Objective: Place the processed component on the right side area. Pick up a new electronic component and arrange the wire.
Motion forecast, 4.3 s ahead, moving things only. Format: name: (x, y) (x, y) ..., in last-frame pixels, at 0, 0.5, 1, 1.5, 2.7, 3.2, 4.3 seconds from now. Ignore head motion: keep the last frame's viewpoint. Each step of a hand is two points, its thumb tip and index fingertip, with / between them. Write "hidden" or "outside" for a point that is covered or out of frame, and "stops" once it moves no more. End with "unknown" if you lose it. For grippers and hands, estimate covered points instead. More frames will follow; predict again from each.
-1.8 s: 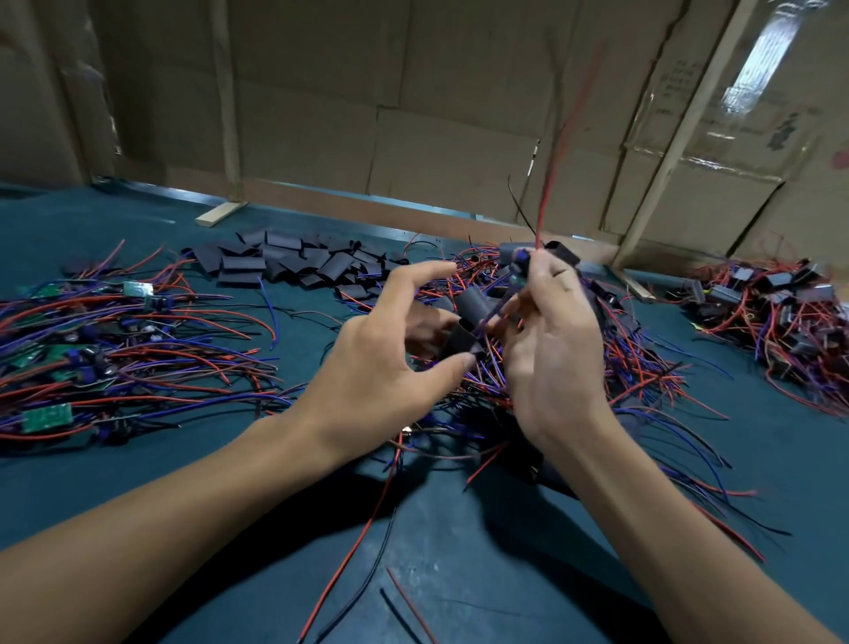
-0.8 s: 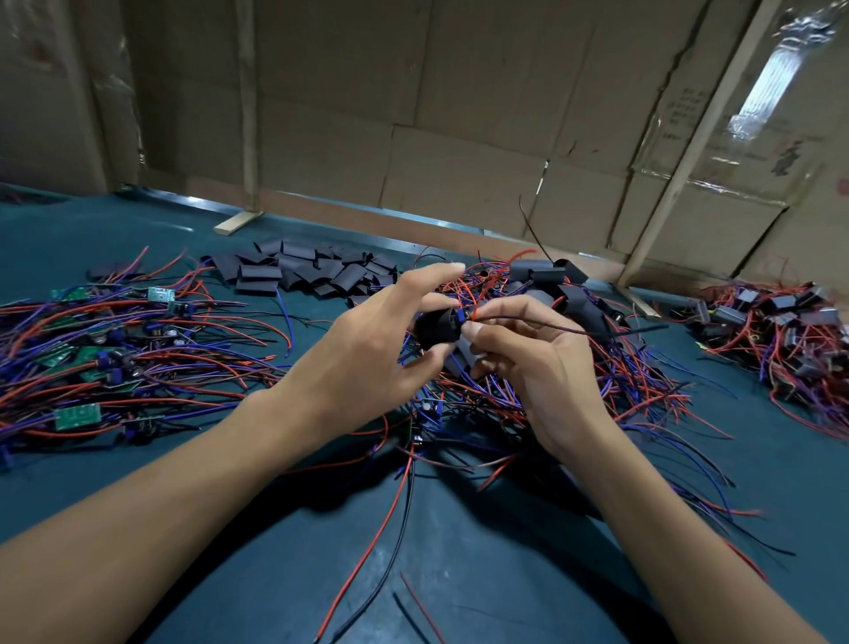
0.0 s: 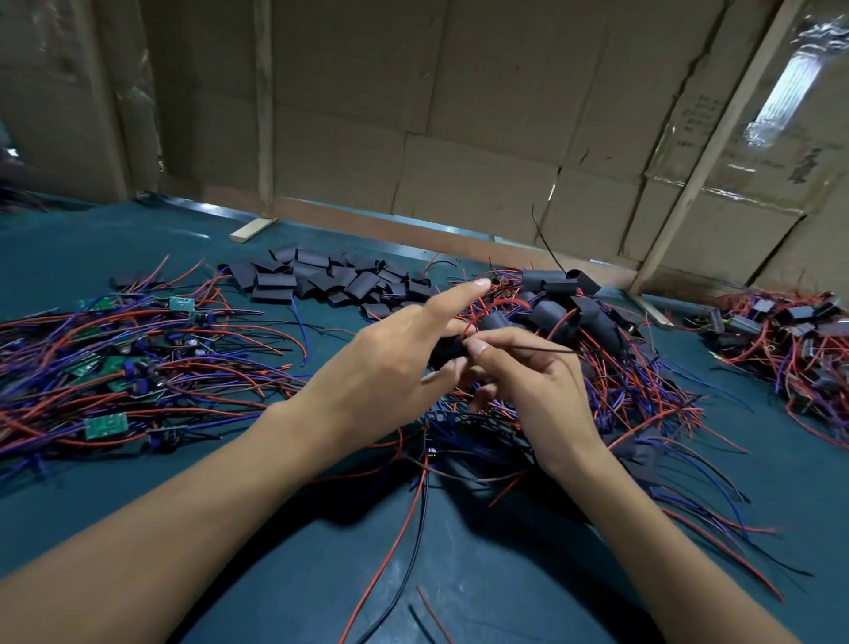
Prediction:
black sleeve: (448, 351) (526, 298) hidden hidden hidden hidden hidden
black sleeve: hidden hidden hidden hidden hidden (344, 270) (364, 350)
left hand: (461, 363)/(479, 280) (451, 340)/(446, 252) unknown
right hand: (473, 347)/(465, 351) (543, 296)/(550, 284) unknown

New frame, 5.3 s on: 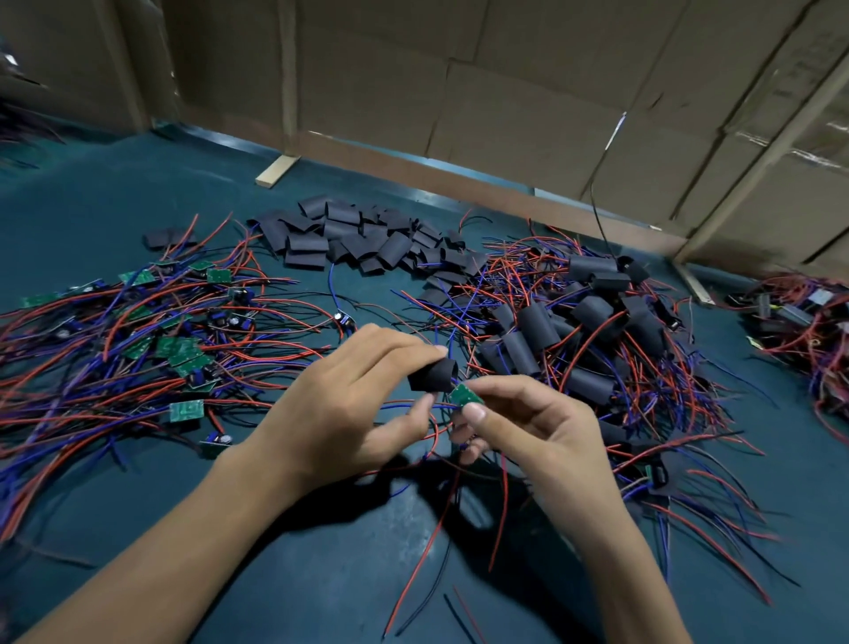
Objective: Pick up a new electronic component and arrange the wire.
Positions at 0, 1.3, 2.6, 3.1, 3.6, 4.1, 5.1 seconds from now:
black sleeve: (432, 374) (446, 392) hidden hidden hidden hidden hidden
wired circuit board: (344, 320) (344, 320) hidden (460, 285) (458, 361) (459, 394) (442, 456)
left hand: (427, 383)/(426, 343) (435, 395)/(442, 362) (342, 319)/(342, 313) (463, 270)/(478, 277) (461, 350)/(483, 348) (469, 392)/(467, 383) (455, 393)/(444, 398)
right hand: (470, 414)/(462, 395) (465, 416)/(482, 402) (616, 348)/(617, 334) (545, 302)/(493, 307) (461, 350)/(441, 382) (452, 394)/(451, 421) (454, 450)/(464, 493)

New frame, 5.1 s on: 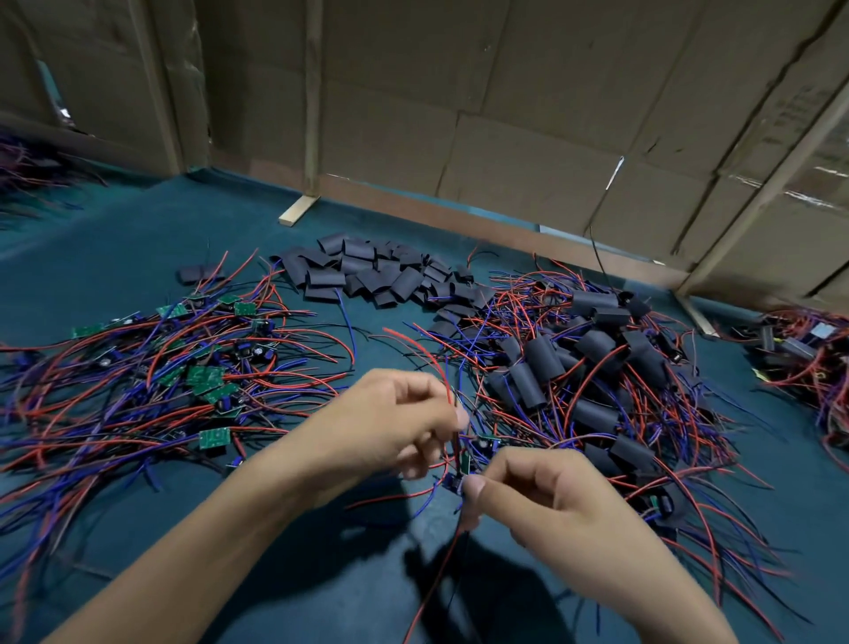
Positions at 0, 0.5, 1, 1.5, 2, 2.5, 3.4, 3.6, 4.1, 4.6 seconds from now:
wired circuit board: (454, 483) (438, 454) hidden hidden hidden hidden hidden hidden hidden hidden
black sleeve: hidden hidden hidden (386, 274) (486, 314) (473, 331) (445, 327) stops
left hand: (466, 424)/(455, 428) (499, 374)/(488, 391) (389, 280)/(384, 263) (387, 301)/(377, 264) (481, 307)/(501, 320) (468, 336)/(478, 323) (446, 330)/(451, 310) (449, 330)/(459, 313) (453, 333)/(464, 315) (454, 339)/(465, 315)
right hand: (465, 478)/(475, 520) (476, 411)/(444, 415) (511, 346)/(483, 338) (486, 340)/(462, 349) (564, 336)/(545, 333) (537, 352)/(508, 354) (505, 375)/(490, 382) (498, 382)/(488, 383) (498, 384)/(491, 388) (517, 367)/(504, 375)

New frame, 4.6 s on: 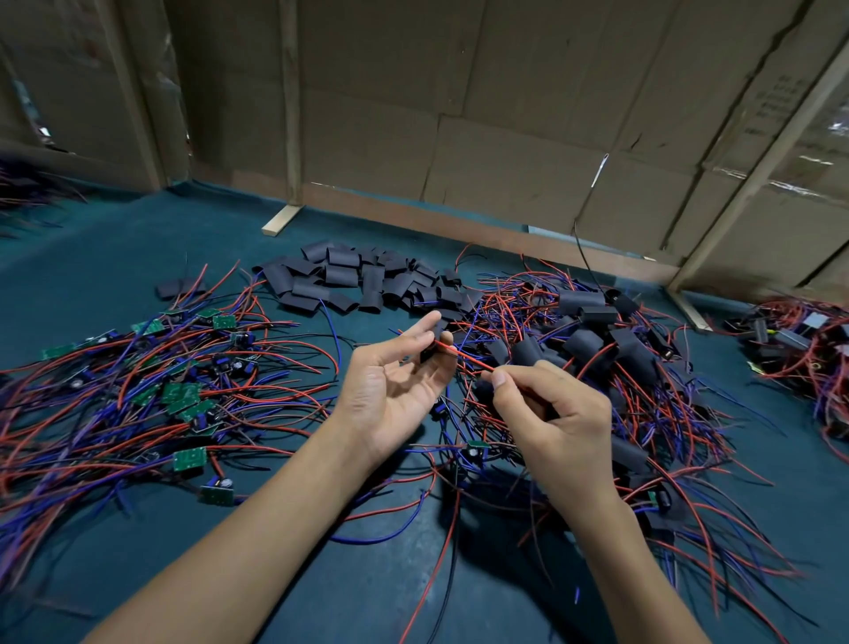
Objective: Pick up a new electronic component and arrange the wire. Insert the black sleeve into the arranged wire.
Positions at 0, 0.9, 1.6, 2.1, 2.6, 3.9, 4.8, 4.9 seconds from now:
black sleeve: (432, 337) (429, 330) (447, 340) (450, 342) (442, 348) (480, 338) hidden hidden
wired circuit board: (439, 410) (439, 410) (439, 410) (439, 410) hidden hidden (442, 402) (444, 376)
left hand: (436, 344)/(448, 320) (433, 330)/(415, 316) (443, 336)/(449, 312) (446, 334)/(453, 311) (453, 335)/(451, 321) (456, 318)/(481, 305) (437, 393)/(446, 382) (440, 375)/(449, 361)
right hand: (500, 371)/(488, 380) (482, 386)/(501, 348) (478, 378)/(480, 357) (479, 374)/(490, 367) (471, 382)/(483, 366) (494, 367)/(505, 362) (536, 432)/(529, 415) (476, 460)/(456, 434)

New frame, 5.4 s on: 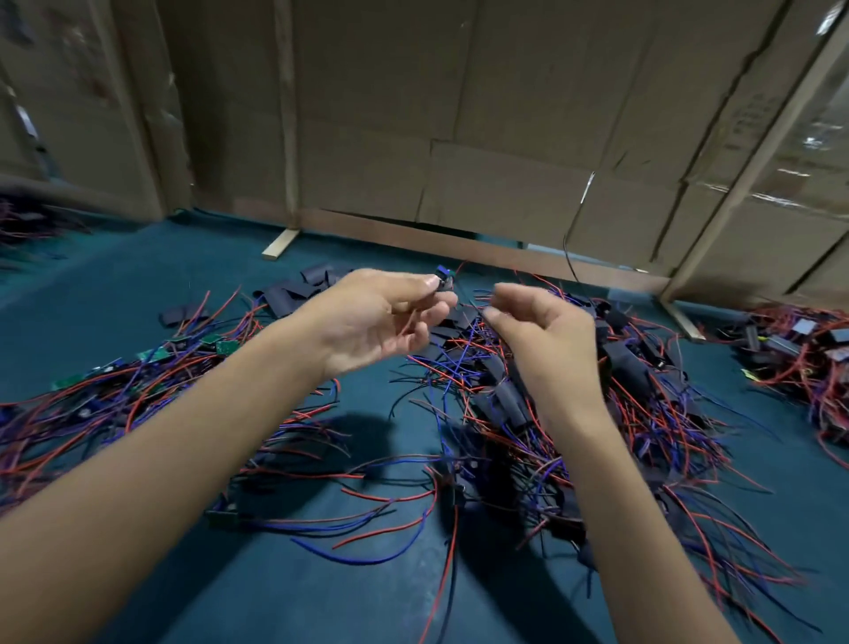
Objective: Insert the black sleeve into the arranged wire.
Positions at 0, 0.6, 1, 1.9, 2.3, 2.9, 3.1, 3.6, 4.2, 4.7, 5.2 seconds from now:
wired circuit board: (443, 277) (448, 342) (487, 329) hidden hidden hidden hidden (456, 332) (470, 339) hidden hidden
black sleeve: hidden hidden hidden (447, 337) (444, 329) (439, 328) (433, 324) (435, 336) (450, 343) (482, 358) (504, 364)
left hand: (438, 283)/(451, 295) (445, 341)/(457, 360) (354, 323)/(345, 313) (442, 350)/(448, 330) (442, 341)/(450, 319) (429, 336)/(436, 312) (426, 332)/(431, 307) (435, 351)/(444, 321) (448, 357)/(453, 326) (476, 368)/(487, 333) (492, 376)/(489, 339)
right hand: (490, 315)/(494, 283) (450, 338)/(444, 340) (488, 319)/(464, 326) (545, 260)/(536, 299) (508, 286)/(505, 325) (461, 355)/(453, 296) (458, 346)/(460, 338) (470, 342)/(470, 329) (468, 353)/(483, 338) (503, 364)/(488, 343) (531, 359)/(532, 345)

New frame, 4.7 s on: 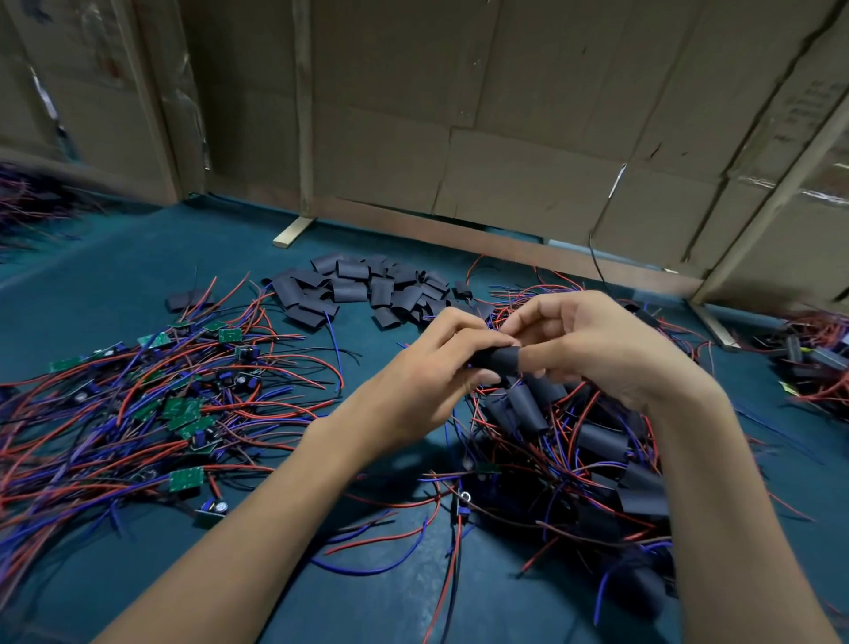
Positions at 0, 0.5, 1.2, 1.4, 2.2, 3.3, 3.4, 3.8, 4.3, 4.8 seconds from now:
black sleeve: (495, 359) (518, 367) (657, 385) (656, 387) hidden hidden hidden hidden hidden hidden
wired circuit board: hidden hidden hidden (489, 459) (461, 325) (604, 359) (605, 361) hidden hidden hidden
black sleeve: hidden hidden hidden hidden hidden hidden hidden (463, 254) (494, 268) (487, 272)
left hand: (488, 369)/(502, 331) (505, 378)/(503, 337) (499, 463)/(490, 438) (496, 470)/(485, 451) (459, 321)/(471, 342) (428, 303)/(402, 303) (430, 301)/(406, 295) (461, 244)/(470, 255) (498, 255)/(502, 266) (491, 258)/(489, 268)
right hand: (518, 366)/(503, 342) (550, 363)/(550, 347) (677, 398)/(660, 361) (664, 368)/(635, 326) (467, 318)/(460, 343) (594, 244)/(581, 262) (589, 246)/(573, 265) (542, 270)/(528, 289) (530, 277)/(528, 305) (531, 277)/(527, 298)

